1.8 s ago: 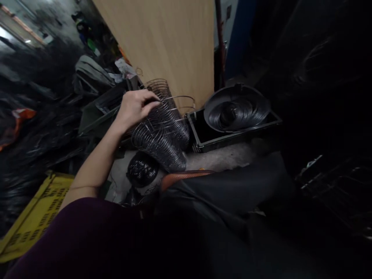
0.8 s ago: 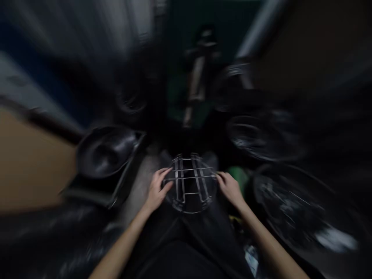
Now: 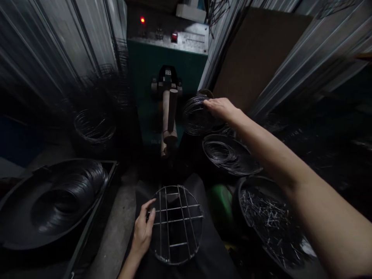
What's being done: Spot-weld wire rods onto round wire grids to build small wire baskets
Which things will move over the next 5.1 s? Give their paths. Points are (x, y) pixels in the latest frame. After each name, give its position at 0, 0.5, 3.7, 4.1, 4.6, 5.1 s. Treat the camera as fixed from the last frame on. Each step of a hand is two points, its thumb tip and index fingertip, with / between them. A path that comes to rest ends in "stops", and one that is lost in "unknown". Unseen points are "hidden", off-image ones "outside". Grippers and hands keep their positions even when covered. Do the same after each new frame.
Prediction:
round wire grid basket: (177, 224) (174, 232) (167, 238) (173, 226) (176, 219) (178, 218)
left hand: (153, 210)/(154, 201) (144, 202)/(152, 190) (7, 229)/(14, 222) (145, 198)/(148, 196) (157, 199)/(159, 192) (158, 198)/(162, 191)
right hand: (209, 108)/(205, 108) (195, 178)/(195, 176) (192, 271)/(169, 260) (192, 268)/(186, 264) (204, 218)/(201, 209) (204, 220)/(202, 211)

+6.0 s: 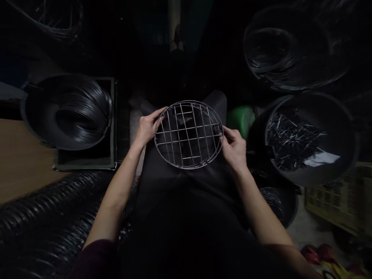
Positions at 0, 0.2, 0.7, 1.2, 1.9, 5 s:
round wire grid basket: (188, 134) (187, 134) (192, 128) (192, 137) (189, 136) (192, 125)
left hand: (164, 117)/(167, 108) (164, 118)/(167, 110) (167, 118)/(169, 110) (165, 119)/(166, 112) (165, 120)/(164, 109) (183, 141)/(180, 103)
right hand: (218, 132)/(217, 125) (218, 134)/(214, 126) (214, 147)/(215, 138) (193, 169)/(213, 145) (219, 143)/(221, 129) (259, 151)/(246, 146)

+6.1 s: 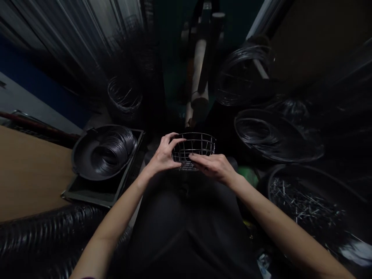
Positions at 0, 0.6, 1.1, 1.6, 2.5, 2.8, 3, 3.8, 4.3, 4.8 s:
round wire grid basket: (194, 152) (194, 147) (193, 142) (190, 140) (192, 134) (183, 140) (182, 148) (193, 148) (191, 143) (191, 139)
left hand: (181, 163)/(186, 141) (182, 157)/(186, 135) (183, 147)/(186, 127) (185, 141)/(181, 113) (174, 142)/(164, 120) (170, 148)/(157, 124) (174, 158)/(167, 131) (185, 154)/(186, 135) (186, 148)/(186, 129) (186, 141)/(184, 122)
right hand: (196, 163)/(188, 158) (196, 157)/(189, 152) (195, 146)/(190, 141) (194, 138)/(191, 133) (232, 169)/(223, 174) (218, 191)/(214, 185) (203, 172)/(201, 166) (195, 152)/(190, 145) (194, 146)/(190, 141) (201, 138)/(200, 136)

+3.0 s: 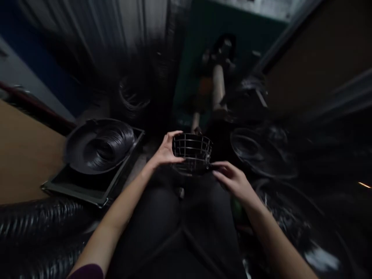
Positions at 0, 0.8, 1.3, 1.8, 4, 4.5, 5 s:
round wire grid basket: (192, 153) (201, 154) (199, 150) (199, 146) (195, 141) (195, 154) (196, 166)
left hand: (183, 161)/(181, 136) (192, 159)/(195, 142) (193, 154)/(196, 137) (194, 147)/(195, 131) (181, 150)/(172, 127) (181, 162)/(170, 135) (187, 175)/(186, 149)
right hand: (212, 176)/(208, 171) (202, 158)/(198, 152) (202, 153)/(198, 148) (209, 147)/(207, 145) unknown

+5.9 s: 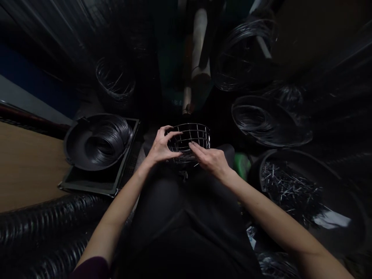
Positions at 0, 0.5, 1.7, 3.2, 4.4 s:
round wire grid basket: (189, 143) (192, 134) (186, 124) (185, 137) (189, 128)
left hand: (181, 153)/(180, 134) (184, 144)/(183, 124) (182, 126)/(179, 99) (179, 148)/(176, 123) (183, 133)/(182, 114)
right hand: (199, 152)/(189, 144) (200, 142)/(191, 137) (199, 122)/(197, 121) (200, 155)/(199, 153) (193, 130)/(189, 127)

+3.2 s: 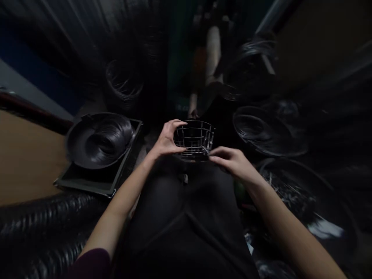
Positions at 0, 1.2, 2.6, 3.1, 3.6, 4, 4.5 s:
round wire grid basket: (194, 140) (197, 132) (197, 121) (194, 122) (191, 118) (195, 128) (197, 144)
left hand: (187, 150)/(186, 126) (192, 137)/(192, 119) (178, 124)/(168, 99) (178, 132)/(168, 109) (175, 131)/(168, 107) (178, 135)/(166, 110) (189, 153)/(190, 135)
right hand: (209, 158)/(207, 156) (202, 134)/(197, 132) (264, 155)/(262, 155) unknown

